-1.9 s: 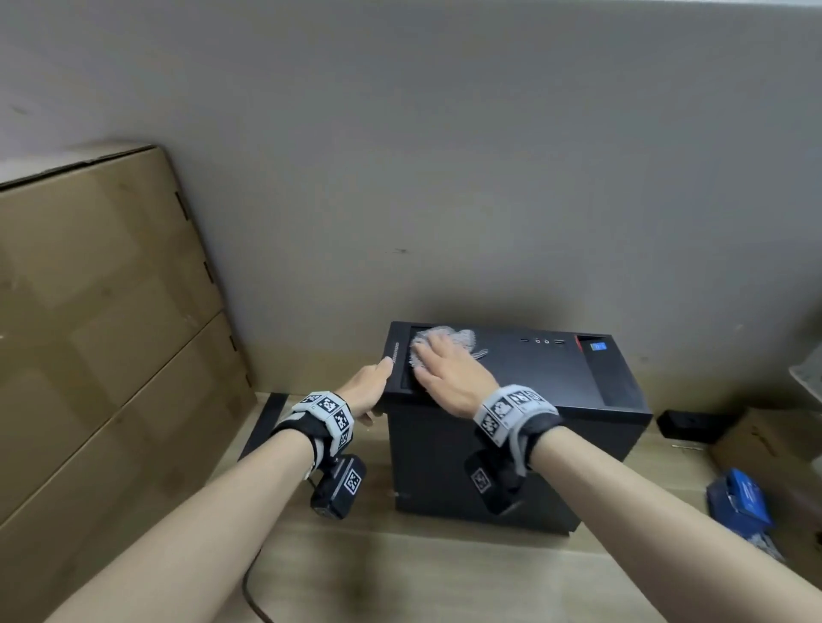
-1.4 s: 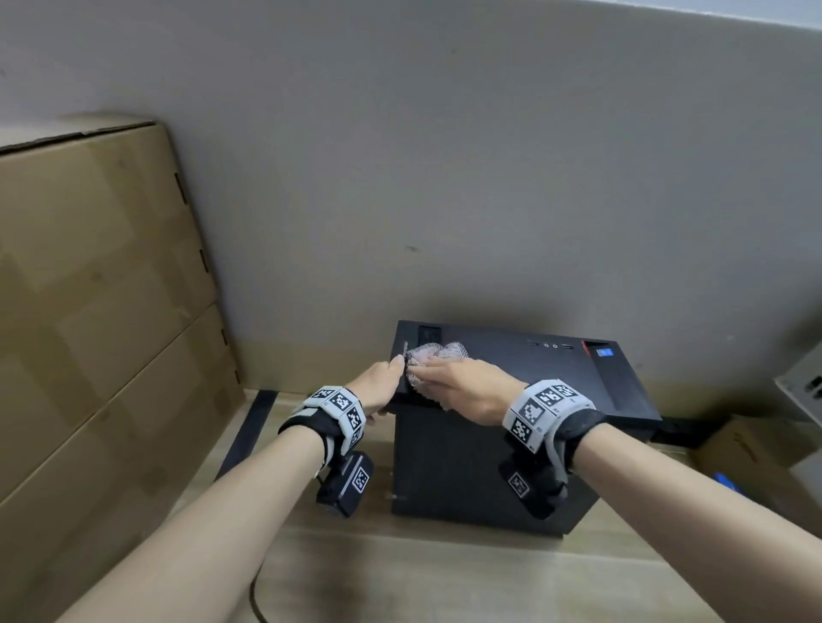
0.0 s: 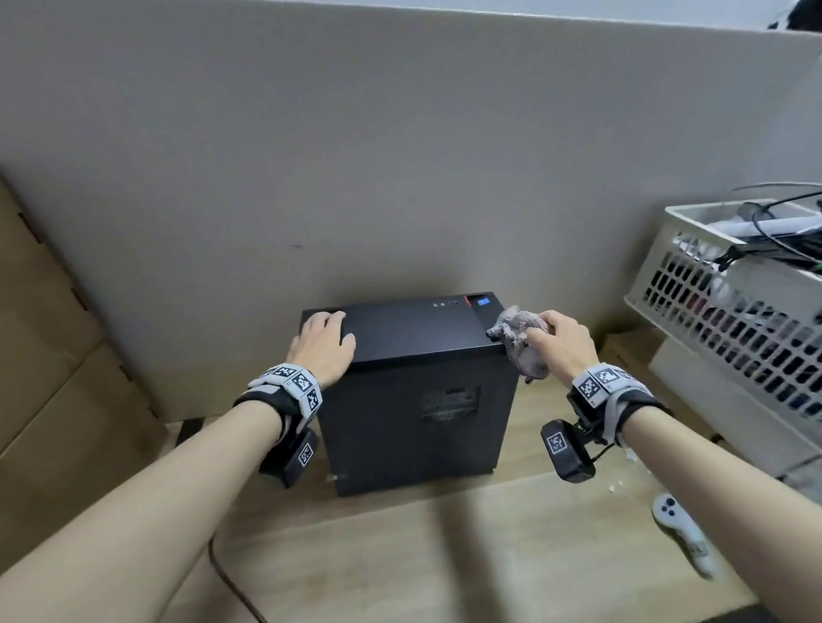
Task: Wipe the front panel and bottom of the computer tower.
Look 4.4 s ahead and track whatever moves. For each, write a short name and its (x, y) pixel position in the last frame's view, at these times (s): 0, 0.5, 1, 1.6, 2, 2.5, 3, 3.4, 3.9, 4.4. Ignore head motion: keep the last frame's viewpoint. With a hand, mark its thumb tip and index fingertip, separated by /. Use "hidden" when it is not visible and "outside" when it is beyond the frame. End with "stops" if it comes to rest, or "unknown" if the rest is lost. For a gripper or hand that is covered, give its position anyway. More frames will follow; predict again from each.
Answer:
grey cleaning cloth: (519, 339) (509, 423) (400, 437) (452, 431) (441, 393) (458, 436) (453, 487) (424, 449) (487, 395) (460, 411)
left hand: (347, 335)/(340, 314) (360, 340)/(345, 324) (356, 348)/(346, 328) (361, 346)/(349, 322) (362, 346)/(350, 323) (364, 343)/(351, 321) (385, 354)/(356, 321) (386, 355)/(359, 323) (354, 336)/(342, 316) (323, 343)/(307, 349)
right hand: (532, 336)/(528, 331) (507, 408)/(517, 415) (391, 432)/(404, 440) (449, 420)/(450, 423) (447, 384)/(444, 380) (456, 428)/(462, 432) (458, 488)/(462, 475) (427, 440)/(437, 436) (495, 386)/(497, 377) (457, 414)/(458, 407)

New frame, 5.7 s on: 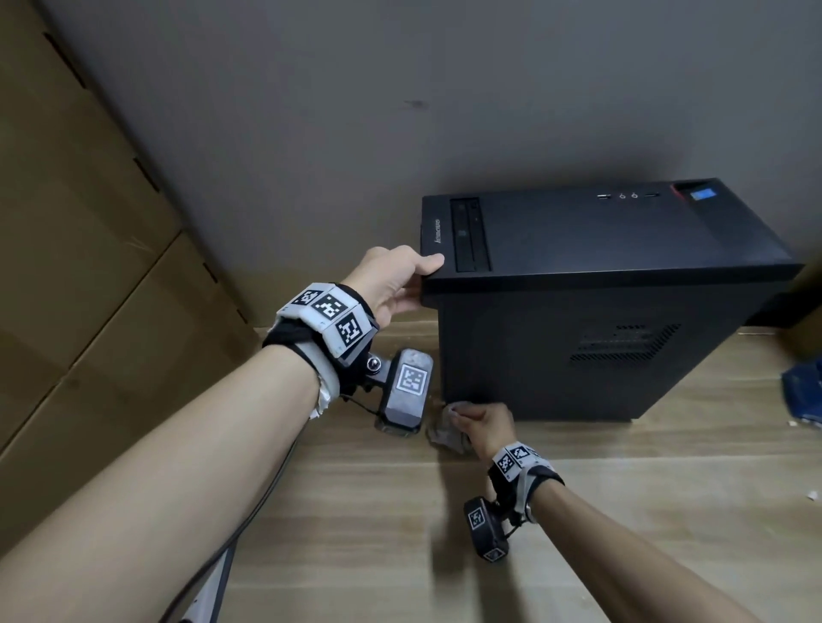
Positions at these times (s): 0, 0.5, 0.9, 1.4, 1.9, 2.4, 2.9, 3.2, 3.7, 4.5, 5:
grey cleaning cloth: (448, 428) (505, 330) (490, 410) (647, 406) (726, 498) outside (626, 524) (558, 476) (527, 541) (555, 497) (544, 517)
left hand: (440, 266)/(434, 268) (450, 255)/(445, 266) (453, 251)/(444, 269) (401, 260)/(421, 288) (551, 417)/(558, 415) outside (580, 529)/(593, 540) (503, 470)/(515, 467) (501, 592)/(501, 593) (486, 467)/(485, 480) (489, 535)/(480, 554)
right hand: (449, 417)/(448, 416) (526, 306)/(533, 292) (493, 401)/(496, 394) (668, 392)/(664, 390) (727, 456)/(731, 464) (820, 615)/(802, 619) (668, 534)/(664, 518) (601, 482)/(601, 472) (587, 576)/(565, 547) (621, 481)/(625, 471) (612, 571)/(634, 557)

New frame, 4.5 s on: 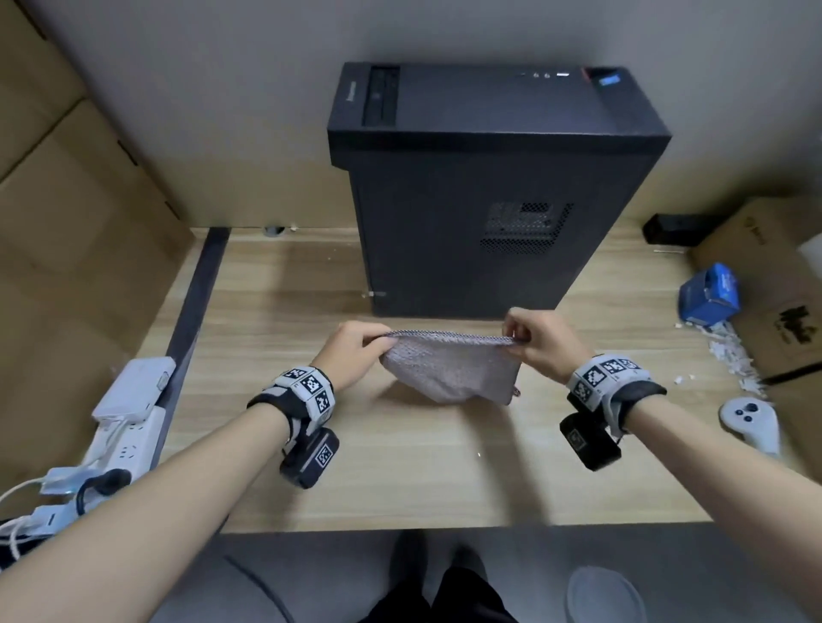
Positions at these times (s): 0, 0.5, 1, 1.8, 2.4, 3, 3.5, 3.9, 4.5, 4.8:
grey cleaning cloth: (451, 364) (441, 381) (446, 415) (465, 410) (474, 406) (474, 406) (474, 404) (449, 407) (438, 407) (452, 407)
left hand: (392, 338)/(391, 351) (392, 395)/(383, 410) (399, 404)/(388, 418) (443, 405)/(440, 391) (461, 435)/(465, 422) (456, 417)/(464, 415) (478, 391)/(468, 406) (418, 405)/(418, 395) (396, 385)/(395, 386) (420, 370)/(423, 364)
right hand: (510, 353)/(511, 341) (491, 421)/(511, 410) (487, 411)/(505, 413) (497, 426)/(488, 421) (495, 419)/(508, 415) (491, 427)/(499, 417) (479, 421)/(472, 402) (470, 422)/(463, 422) (476, 424)/(468, 425) (478, 421)/(470, 422)

